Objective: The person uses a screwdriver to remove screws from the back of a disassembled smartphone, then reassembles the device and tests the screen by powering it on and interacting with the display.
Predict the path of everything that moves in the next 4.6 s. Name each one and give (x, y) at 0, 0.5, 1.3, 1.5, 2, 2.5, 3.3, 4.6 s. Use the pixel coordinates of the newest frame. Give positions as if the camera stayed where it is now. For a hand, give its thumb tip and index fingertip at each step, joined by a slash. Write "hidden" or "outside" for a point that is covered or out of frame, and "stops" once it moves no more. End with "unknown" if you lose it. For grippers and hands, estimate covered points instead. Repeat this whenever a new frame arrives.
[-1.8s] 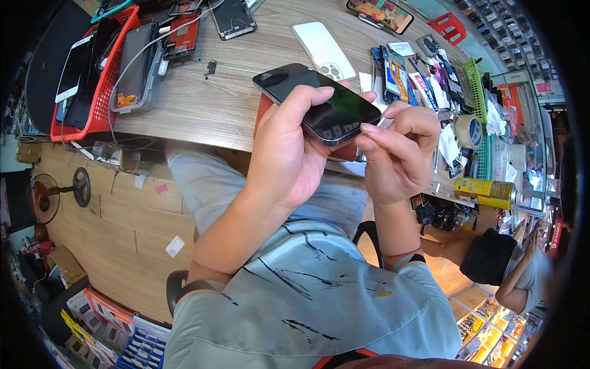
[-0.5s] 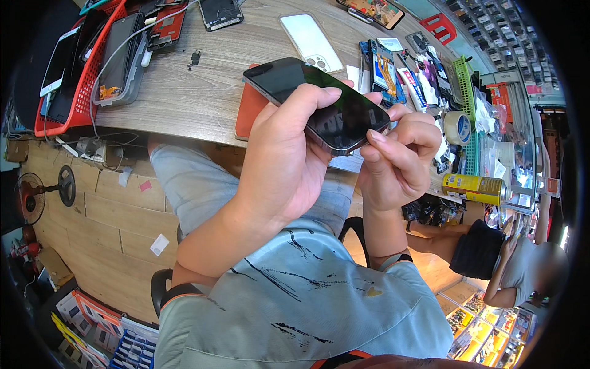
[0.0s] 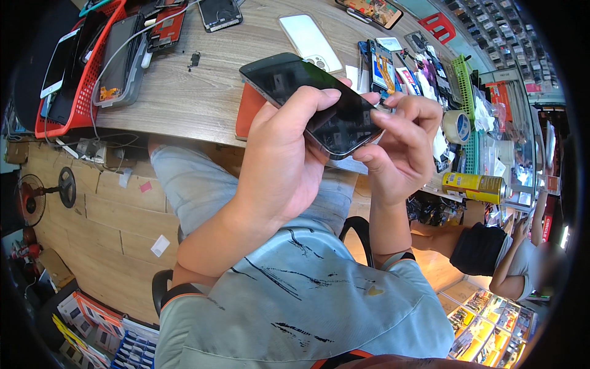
black smartphone: (312, 102) (307, 100) (277, 64) stops
silver precision screwdriver: hidden hidden hidden hidden (414, 122) (366, 129) (363, 126) (366, 123)
left hand: (326, 89)/(348, 84) (323, 91)/(344, 87) (302, 64)/(305, 49) (302, 65)/(299, 47) (302, 66)/(297, 47) (300, 64)/(299, 49) stops
right hand: (342, 160)/(372, 115) (345, 155)/(369, 78) (368, 116)/(374, 110) (372, 119)/(377, 114) (419, 134)/(420, 123) (381, 142)/(380, 130) (375, 136)/(374, 125) (375, 122)/(384, 109)

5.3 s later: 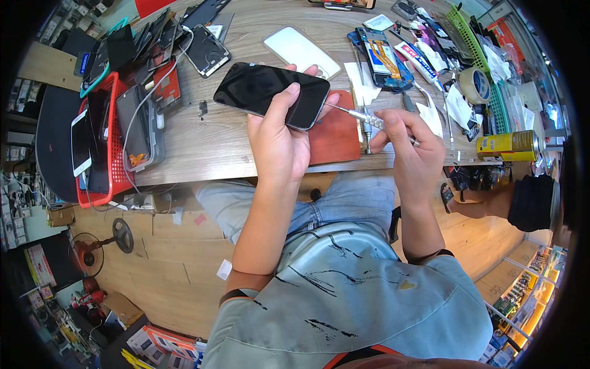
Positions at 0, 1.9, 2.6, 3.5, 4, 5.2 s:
left hand: (295, 87)/(291, 70) (300, 92)/(295, 72) (305, 91)/(301, 70) (307, 90)/(296, 68) stops
right hand: (379, 123)/(387, 100) (386, 133)/(398, 110) (379, 130)/(391, 108) (380, 127)/(390, 105) (380, 124)/(387, 102) (384, 111)/(383, 104)

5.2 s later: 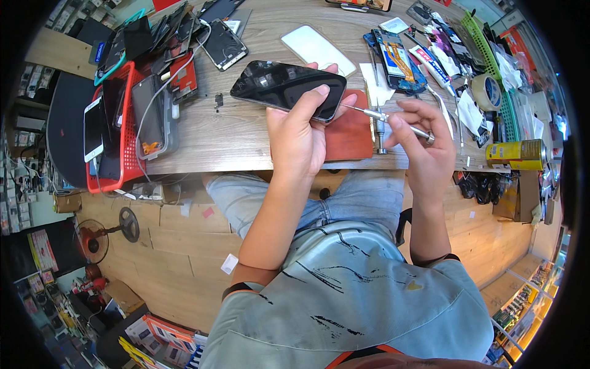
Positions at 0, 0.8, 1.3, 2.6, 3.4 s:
black smartphone: (289, 90) (288, 89) (289, 89) (278, 128) (292, 151)
left hand: (324, 87)/(312, 67) (324, 89)/(315, 70) (325, 88)/(317, 68) (232, 143)/(269, 90) (269, 174)/(274, 113)
right hand: (396, 111)/(396, 104) (392, 121)/(397, 107) (389, 121)/(397, 106) (383, 143)/(393, 119) (370, 170)/(376, 155)

